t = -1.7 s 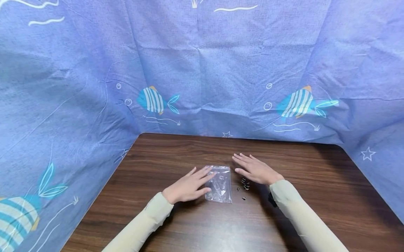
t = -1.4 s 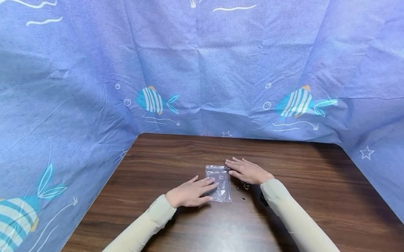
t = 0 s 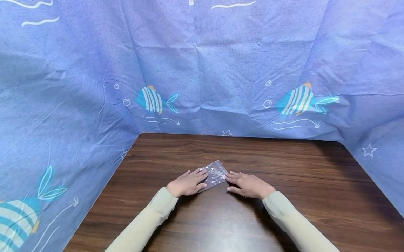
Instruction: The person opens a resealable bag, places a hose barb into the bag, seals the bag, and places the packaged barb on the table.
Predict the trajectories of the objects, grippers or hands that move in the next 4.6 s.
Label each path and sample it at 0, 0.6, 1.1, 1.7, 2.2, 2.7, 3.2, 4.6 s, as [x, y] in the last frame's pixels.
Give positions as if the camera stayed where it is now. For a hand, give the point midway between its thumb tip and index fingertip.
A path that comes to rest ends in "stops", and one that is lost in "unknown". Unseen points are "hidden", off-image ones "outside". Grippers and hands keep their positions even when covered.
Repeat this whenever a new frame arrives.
left hand: [207, 181] [205, 177] [208, 174] [221, 173] stops
right hand: [227, 184] [224, 191] [224, 188] [232, 173] [228, 175] [226, 175] [225, 175] [222, 171]

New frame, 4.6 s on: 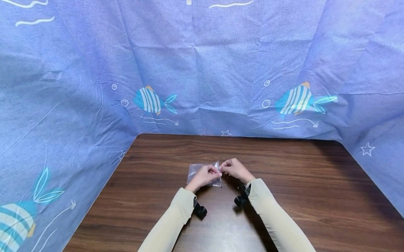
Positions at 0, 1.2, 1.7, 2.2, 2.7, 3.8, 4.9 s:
clear resealable plastic bag: [206, 174] [205, 173] [205, 173] [206, 173] [210, 173] [213, 174] [214, 174]
left hand: [220, 176] [219, 178] [219, 178] [218, 175] [216, 176] [209, 176] [210, 171]
right hand: [221, 171] [221, 173] [222, 173] [224, 173] [225, 174] [230, 176] [229, 174]

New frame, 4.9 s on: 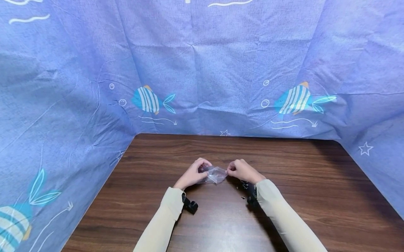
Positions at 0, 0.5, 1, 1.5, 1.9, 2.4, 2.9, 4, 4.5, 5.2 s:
small metal hose barb: hidden hidden hidden hidden [242, 177] [242, 177] [241, 177] [226, 169] [222, 167] hidden
left hand: [209, 171] [217, 169] [218, 172] stops
right hand: [228, 174] [227, 173] [237, 175] [243, 177] [243, 178] [243, 178] [246, 178] [227, 170] stops

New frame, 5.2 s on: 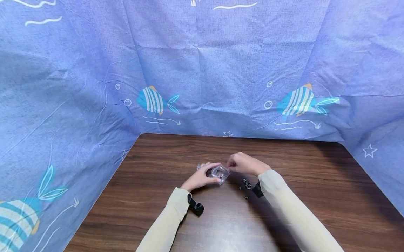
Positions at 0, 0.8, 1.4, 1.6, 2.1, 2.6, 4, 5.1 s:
small metal hose barb: hidden hidden hidden [250, 181] [249, 182] [248, 182] [243, 174] [229, 169]
right hand: [229, 171] [245, 178] [251, 183] [251, 183] [250, 184] [250, 184] [246, 175] [230, 171]

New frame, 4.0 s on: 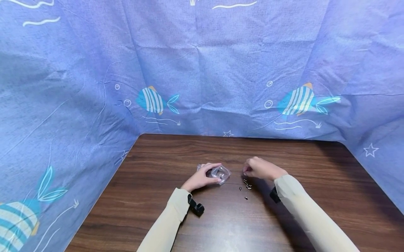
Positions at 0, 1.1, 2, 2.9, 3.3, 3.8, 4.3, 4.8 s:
small metal hose barb: [244, 174] [229, 169] hidden hidden hidden hidden hidden hidden
right hand: [246, 175] [231, 171] [226, 173] [244, 178] [248, 180] [247, 181] [247, 182] [250, 182]

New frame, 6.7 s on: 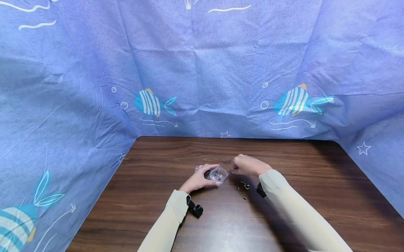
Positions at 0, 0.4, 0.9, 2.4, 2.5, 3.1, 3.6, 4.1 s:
right hand: [236, 175] [230, 173] [227, 174] [240, 182] [242, 183] [244, 185] stops

